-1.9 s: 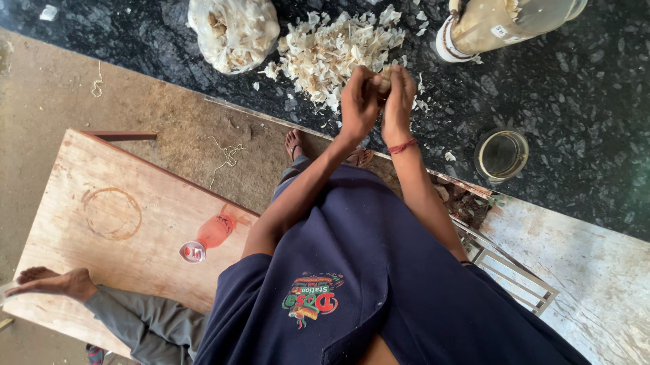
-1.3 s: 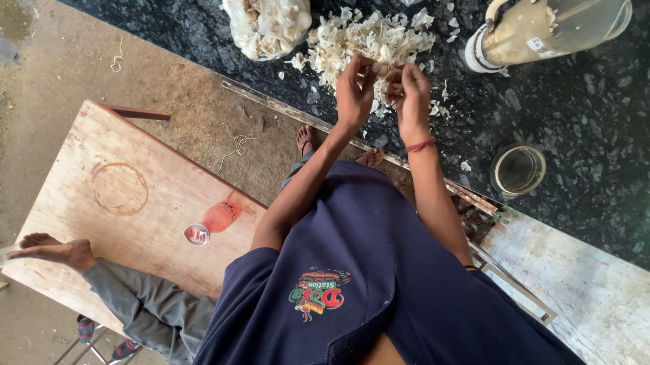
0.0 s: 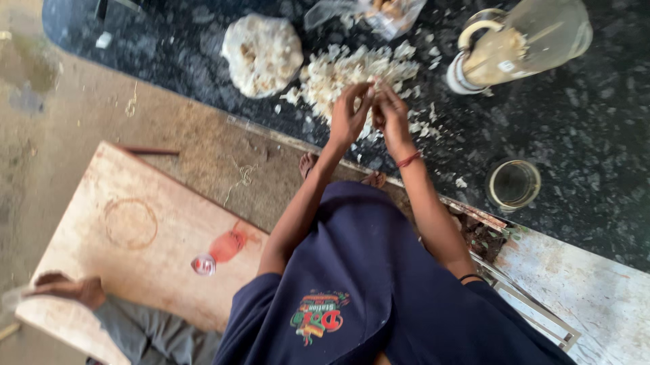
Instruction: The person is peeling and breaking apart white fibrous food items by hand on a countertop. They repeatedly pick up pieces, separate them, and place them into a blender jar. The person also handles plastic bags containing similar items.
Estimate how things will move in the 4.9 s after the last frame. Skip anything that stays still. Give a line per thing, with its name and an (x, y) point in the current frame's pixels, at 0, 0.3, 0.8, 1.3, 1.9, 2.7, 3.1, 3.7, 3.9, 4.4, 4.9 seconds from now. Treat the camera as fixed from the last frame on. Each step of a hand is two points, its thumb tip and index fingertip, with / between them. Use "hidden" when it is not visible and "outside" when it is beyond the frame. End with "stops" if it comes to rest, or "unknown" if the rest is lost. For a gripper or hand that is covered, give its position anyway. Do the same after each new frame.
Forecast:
garlic clove: (375, 88) (372, 98) (364, 104) (355, 108) hidden hidden (343, 79) (379, 71) (389, 69) (388, 57) (383, 58)
left hand: (370, 95)/(369, 86) (371, 98)/(375, 93) (355, 100)/(360, 104) (350, 107)/(346, 109) (355, 102)/(346, 94) (352, 112)/(350, 107) (327, 71)/(333, 73) (377, 70)/(377, 74) (386, 65)/(383, 73) (377, 49)/(383, 65) (380, 53)/(378, 60)
right hand: (380, 96)/(375, 82) (379, 94)/(376, 95) (359, 106)/(363, 105) (369, 95)/(360, 112) (344, 82)/(340, 90) (370, 78)/(368, 81) (354, 61)/(349, 82) (384, 68)/(386, 73) (405, 61)/(400, 72) (401, 50)/(398, 56) (394, 46)/(387, 58)

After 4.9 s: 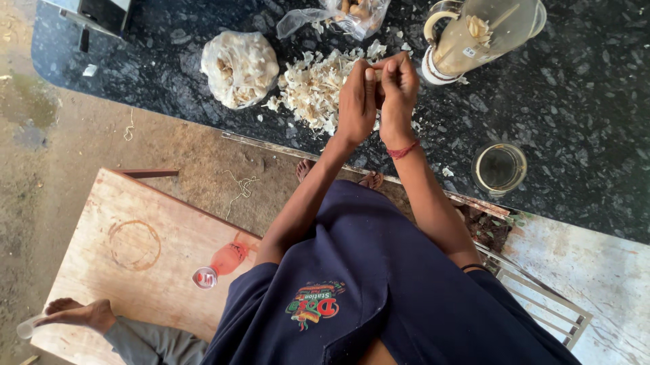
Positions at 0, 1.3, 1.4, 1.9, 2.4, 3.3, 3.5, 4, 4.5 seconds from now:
garlic clove: (377, 74) (361, 90) (362, 85) (367, 92) (375, 82) (381, 79) (386, 78) hidden hidden
garlic clove: hidden hidden hidden hidden hidden hidden hidden (365, 111) (378, 101)
peeled garlic pieces: hidden hidden hidden hidden hidden hidden hidden (363, 98) (375, 85)
left hand: (373, 70)/(372, 76) (349, 81)/(353, 106) (353, 80)/(361, 96) (358, 85)/(370, 105) (367, 80)/(376, 105) (344, 67)/(342, 66) (357, 79)/(359, 76) (356, 84)/(376, 75) (350, 69)/(384, 50)
right hand: (386, 62)/(380, 73) (364, 93)/(362, 84) (367, 88)/(366, 85) (376, 90)/(370, 94) (392, 82)/(377, 90) (389, 74)/(378, 78) (392, 72)/(384, 74) unknown

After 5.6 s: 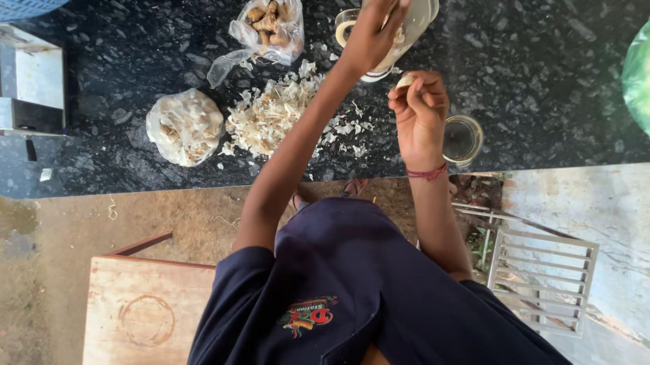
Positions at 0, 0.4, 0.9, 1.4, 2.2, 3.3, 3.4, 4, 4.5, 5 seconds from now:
clear blender jar: (404, 28) (404, 28) (404, 28) (404, 28) (404, 28) (367, 55) (382, 42) (388, 52) stops
garlic clove: (404, 81) (365, 111) (353, 118) (346, 133) (344, 109) hidden hidden hidden hidden hidden
left hand: (407, 12)/outside (359, 126)/(366, 104) (352, 130)/(345, 115) (342, 131)/(338, 132) (338, 106)/(340, 100) (333, 51)/(330, 49) (347, 54)/(342, 43) (305, 112)/(279, 95) (212, 135)/(199, 128) (195, 124)/(190, 108)
right hand: (416, 80)/(414, 78) (373, 109)/(373, 107) (360, 119)/(355, 114) (349, 134)/(343, 126) (349, 106)/(346, 104) (399, 34)/(391, 25) (424, 25)/(417, 20) (366, 110)/(370, 92) (314, 73)/(322, 47) (340, 112)/(352, 88)

